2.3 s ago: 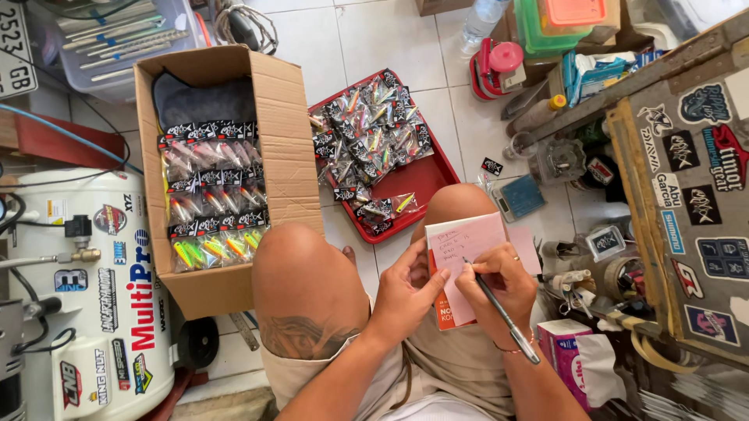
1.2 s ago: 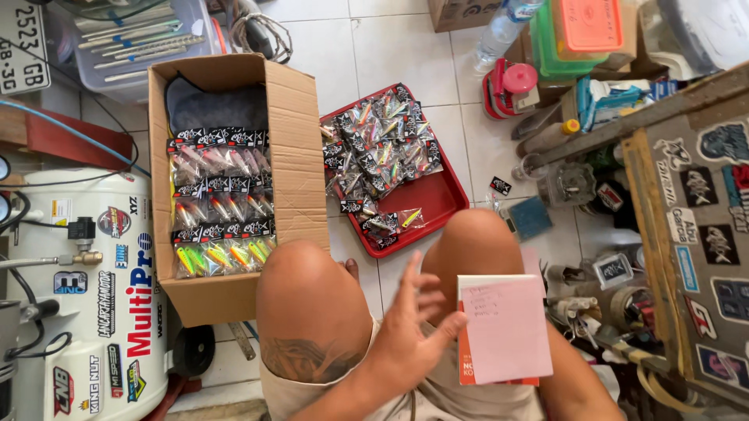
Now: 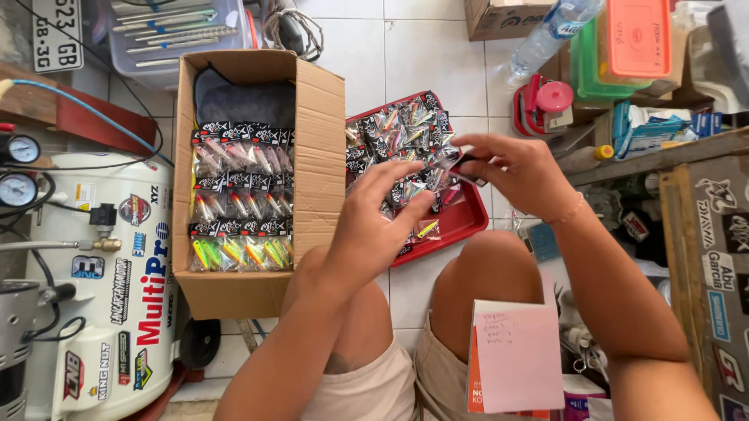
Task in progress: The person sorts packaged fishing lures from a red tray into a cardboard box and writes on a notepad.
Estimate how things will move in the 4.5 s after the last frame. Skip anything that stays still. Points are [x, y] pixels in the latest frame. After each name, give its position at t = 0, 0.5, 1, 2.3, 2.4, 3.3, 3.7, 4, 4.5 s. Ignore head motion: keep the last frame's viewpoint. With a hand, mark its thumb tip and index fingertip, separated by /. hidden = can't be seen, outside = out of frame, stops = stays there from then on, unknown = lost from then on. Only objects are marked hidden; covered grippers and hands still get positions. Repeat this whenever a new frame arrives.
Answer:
packaged pink fishing lure: [451, 175] [429, 225] [423, 203] [277, 93] [277, 100] stops
packaged pink fishing lure: hidden hidden hidden [442, 192] [447, 192] [435, 170] [410, 140] [288, 111] [247, 84]
left hand: [431, 203]/[424, 171] [429, 217]/[430, 204] [426, 217]/[423, 195] [304, 110]/[287, 94] [357, 143]/[354, 128] [443, 146]/[452, 149] [411, 112]/[414, 112] [285, 104]/[283, 101] [252, 88]/[240, 72]
right hand: [463, 172]/[459, 148] [451, 212]/[446, 225] [456, 195]/[449, 197] [450, 211]/[453, 207] [453, 202]/[455, 200] [471, 125]/[461, 123] [437, 106]/[431, 112] [435, 164]/[433, 150] [447, 178]/[445, 165]

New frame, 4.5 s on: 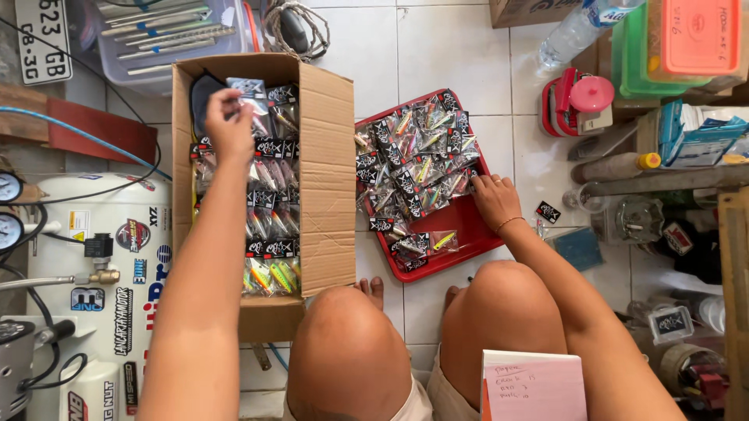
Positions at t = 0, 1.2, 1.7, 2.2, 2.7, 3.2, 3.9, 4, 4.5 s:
packaged pink fishing lure: [250, 106] [269, 119] stops
packaged pink fishing lure: hidden [465, 210] [402, 191] [231, 118] [248, 116] [241, 121] stops
packaged pink fishing lure: hidden hidden hidden [462, 205] [472, 217] [448, 197] [453, 245] [411, 199] [210, 106]
left hand: [256, 108]/[243, 92] [477, 192]/[477, 189] [410, 180]/[415, 182] [226, 113]/[194, 94] [251, 128]/[245, 108] [442, 185]/[438, 159] [453, 200]/[458, 192] [400, 157]/[404, 153] [212, 93]/[195, 83]
right hand: [471, 193]/[469, 180] [497, 207]/[509, 178] [487, 185]/[470, 167] [463, 217]/[461, 190] [469, 233]/[480, 226] [464, 209]/[460, 205] [477, 197]/[478, 195] [489, 146]/[470, 141] [465, 206]/[461, 177]

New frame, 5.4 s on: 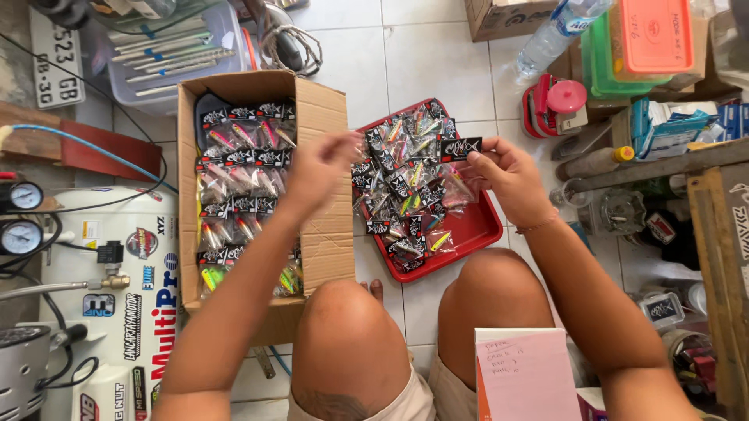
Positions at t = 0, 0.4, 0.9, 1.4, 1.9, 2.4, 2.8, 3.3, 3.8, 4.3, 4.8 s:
packaged pink fishing lure: [460, 171] [492, 247] [346, 151] [205, 117] [214, 124] [214, 145] [214, 145] [214, 145] hidden hidden hidden
packaged pink fishing lure: hidden hidden [451, 204] [450, 201] [463, 186] [435, 165] [454, 232] [359, 155] [210, 134] [238, 131] [239, 141]
left hand: [358, 151]/[363, 144] [477, 175]/[480, 170] [319, 122]/[336, 131] [204, 119]/[184, 97] [222, 138]/[217, 128] [422, 148]/[424, 136] [451, 190]/[455, 183] [342, 146]/[349, 149] [222, 141]/[191, 130] [246, 150]/[243, 138] [445, 189]/[446, 173]
right hand: [473, 162]/[473, 155] [497, 168]/[488, 157] [446, 172]/[450, 165] [450, 214]/[459, 208] [466, 211]/[473, 204] [435, 205]/[445, 186] [467, 187]/[473, 181] [450, 165]/[451, 166] [455, 218]/[456, 194] [475, 212]/[479, 183] [487, 182]/[484, 174]

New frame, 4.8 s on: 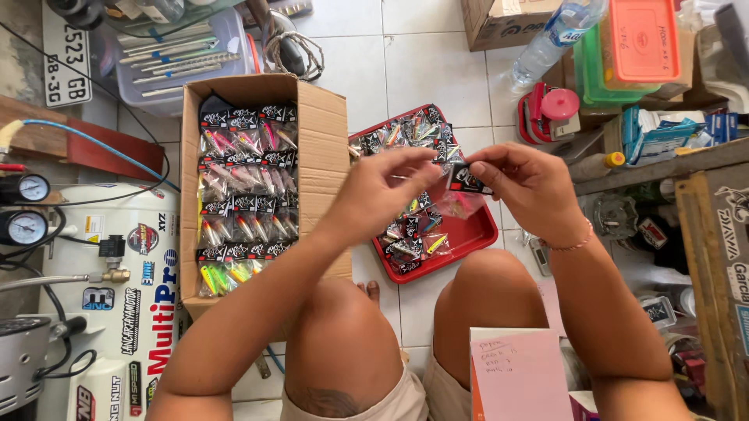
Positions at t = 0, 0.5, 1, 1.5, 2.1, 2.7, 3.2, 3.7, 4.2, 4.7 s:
packaged pink fishing lure: [463, 192] [455, 199] [317, 127] [236, 126] [243, 136] [243, 136] [243, 136] [243, 136] hidden hidden
packaged pink fishing lure: hidden hidden hidden hidden hidden [398, 161] [404, 208] [374, 152] [260, 123] [276, 125]
left hand: [437, 179]/[439, 165] [453, 186]/[451, 179] [310, 125]/[310, 125] [244, 122]/[225, 110] [299, 183]/[297, 176] [372, 163]/[366, 150] [420, 178]/[419, 170] [370, 154]/[373, 154] [257, 113]/[250, 113] [288, 137]/[269, 125]
right hand: [477, 175]/[474, 168] [480, 164]/[477, 174] [408, 139]/[407, 126] [400, 188]/[386, 162] [399, 172]/[399, 164] [412, 160]/[400, 154] [422, 185]/[418, 182] [440, 139]/[415, 136] [406, 201]/[399, 179] [422, 191]/[423, 189]

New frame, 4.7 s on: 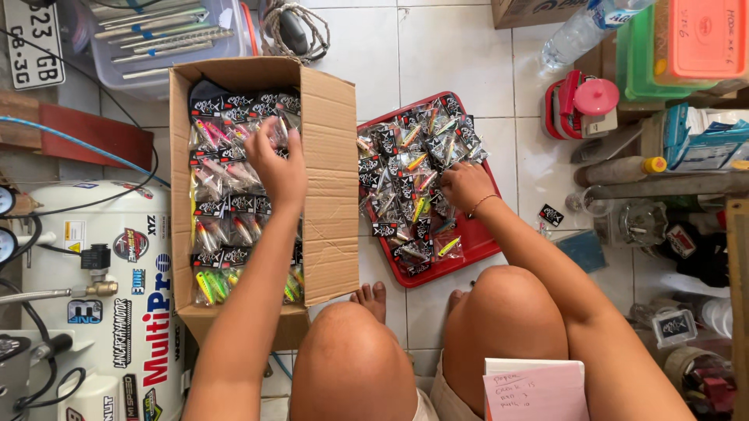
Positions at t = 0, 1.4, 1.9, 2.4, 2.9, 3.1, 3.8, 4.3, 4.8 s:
packaged pink fishing lure: [281, 122] [272, 195] [272, 195] [272, 195] hidden hidden hidden hidden hidden
packaged pink fishing lure: hidden [422, 151] [451, 192] [398, 150] [278, 119] stops
packaged pink fishing lure: hidden hidden hidden hidden hidden hidden [412, 183] [412, 174] [420, 222]
left hand: [295, 136]/[273, 122] [415, 160]/[430, 164] [475, 209]/[481, 218] [397, 172]/[402, 169] [277, 104]/[271, 108] [293, 119]/[267, 99] [333, 205]/[333, 200] [399, 157]/[403, 140] [420, 209]/[422, 197]
right hand: [439, 192]/[441, 190] [484, 208]/[502, 189] [491, 190]/[498, 186] [491, 153]/[466, 140] [418, 202]/[421, 177] [415, 205]/[423, 172] [423, 193]/[426, 182] [440, 176]/[419, 177] [437, 201]/[438, 195]

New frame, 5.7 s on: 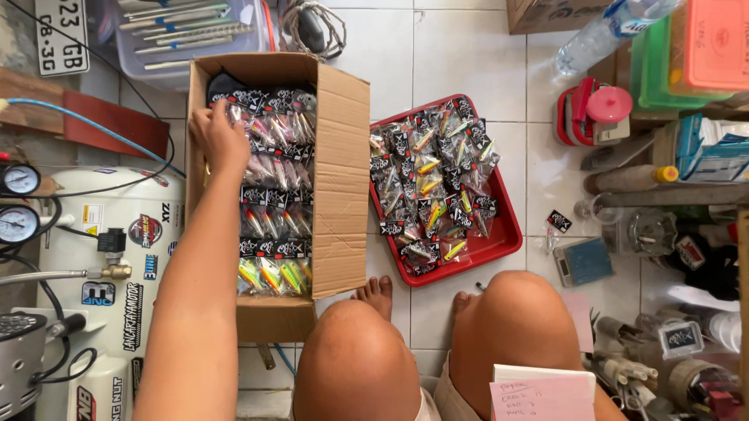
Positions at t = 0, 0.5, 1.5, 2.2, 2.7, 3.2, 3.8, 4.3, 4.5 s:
notepad with pink sheet: [543, 395] [543, 395] [508, 367] [508, 343] stops
packaged pink fishing lure: [238, 117] [225, 125] stops
left hand: [241, 123]/[226, 101] [277, 212]/[281, 191] outside outside/[510, 406] outside/[505, 407] stops
right hand: [507, 255]/[510, 256] [517, 260]/[528, 256] outside outside outside outside outside outside outside

